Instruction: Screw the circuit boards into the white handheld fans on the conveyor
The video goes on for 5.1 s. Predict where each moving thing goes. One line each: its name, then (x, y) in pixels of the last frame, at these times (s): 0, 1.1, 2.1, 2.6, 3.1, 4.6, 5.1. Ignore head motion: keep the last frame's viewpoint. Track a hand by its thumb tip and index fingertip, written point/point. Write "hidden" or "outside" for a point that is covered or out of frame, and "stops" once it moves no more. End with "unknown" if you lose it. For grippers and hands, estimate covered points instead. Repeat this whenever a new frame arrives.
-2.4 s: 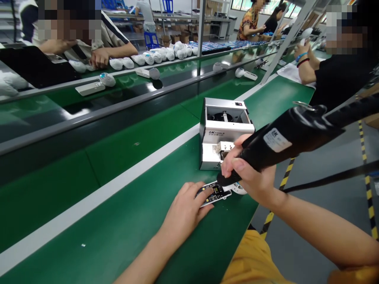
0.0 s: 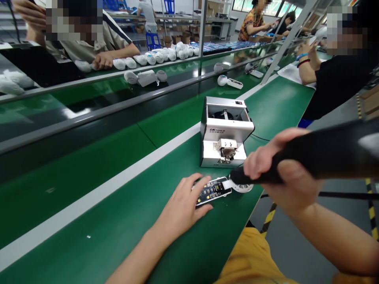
black electric screwdriver: hidden (243, 143) (264, 138) (324, 112) hidden (280, 162) (277, 164)
white handheld fan: (224, 187) (218, 190) (223, 188) (227, 185) (212, 191) (92, 142) (55, 160)
white handheld fan: (230, 82) (230, 82) (230, 82) (230, 82) (230, 82) (230, 82) (168, 109)
left hand: (207, 205)/(209, 181) (207, 204)/(203, 179) (207, 204)/(203, 176) (206, 203)/(202, 177) (208, 202)/(206, 179) (106, 154)/(97, 150) (172, 111)/(172, 115)

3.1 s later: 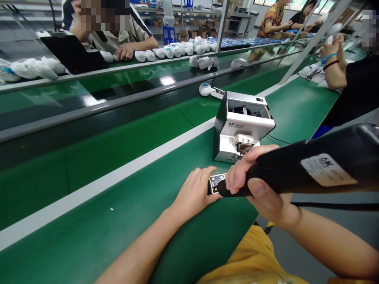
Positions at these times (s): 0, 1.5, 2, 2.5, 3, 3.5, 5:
black electric screwdriver: hidden (299, 160) (295, 162) (292, 163) (290, 162) (306, 158) (297, 138)
white handheld fan: (225, 182) (117, 125) (86, 138) (86, 138) (86, 138) (86, 138) hidden
white handheld fan: (212, 92) (212, 92) (187, 97) (132, 110) (218, 203) (224, 187) (230, 184)
left hand: (217, 194)/(217, 171) (127, 138)/(118, 134) (187, 104)/(186, 108) (135, 129)/(141, 133) (202, 223)/(209, 193) (204, 202)/(212, 183) (219, 197)/(219, 178)

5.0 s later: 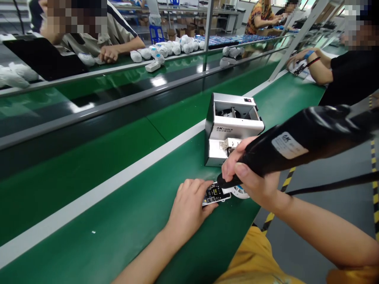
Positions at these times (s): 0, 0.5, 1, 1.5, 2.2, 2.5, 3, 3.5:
black electric screwdriver: (287, 148) (341, 126) (318, 172) (324, 156) (334, 132) (324, 129) (266, 150) (301, 143)
white handheld fan: (223, 193) (228, 190) (223, 193) (218, 194) (228, 191) (234, 189) (218, 196) (227, 193)
left hand: (214, 205)/(212, 184) (212, 204)/(212, 184) (213, 204)/(212, 185) (215, 206)/(213, 185) (200, 205)/(202, 188) (209, 202)/(210, 185) stops
right hand: (232, 165)/(240, 150) (283, 129)/(300, 113) (264, 183)/(268, 160) unknown

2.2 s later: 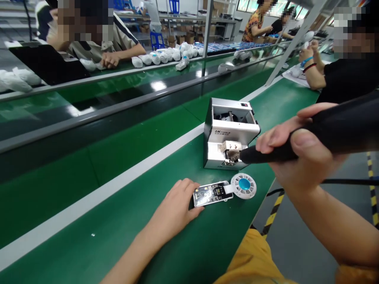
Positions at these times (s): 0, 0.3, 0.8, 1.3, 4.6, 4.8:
black electric screwdriver: (320, 134) (312, 132) (260, 151) (291, 144) (249, 164) (249, 165)
white handheld fan: (226, 190) (231, 189) (212, 197) (222, 194) hidden hidden
left hand: (200, 207)/(202, 190) (208, 204)/(209, 187) (211, 203)/(207, 186) (210, 204)/(209, 186) (129, 161)/(130, 159) (183, 169)/(184, 168)
right hand: (288, 133)/(303, 120) (266, 140)/(276, 128) (213, 169)/(221, 153) (247, 152)/(256, 134) (253, 147)/(248, 149) (254, 148)/(248, 150)

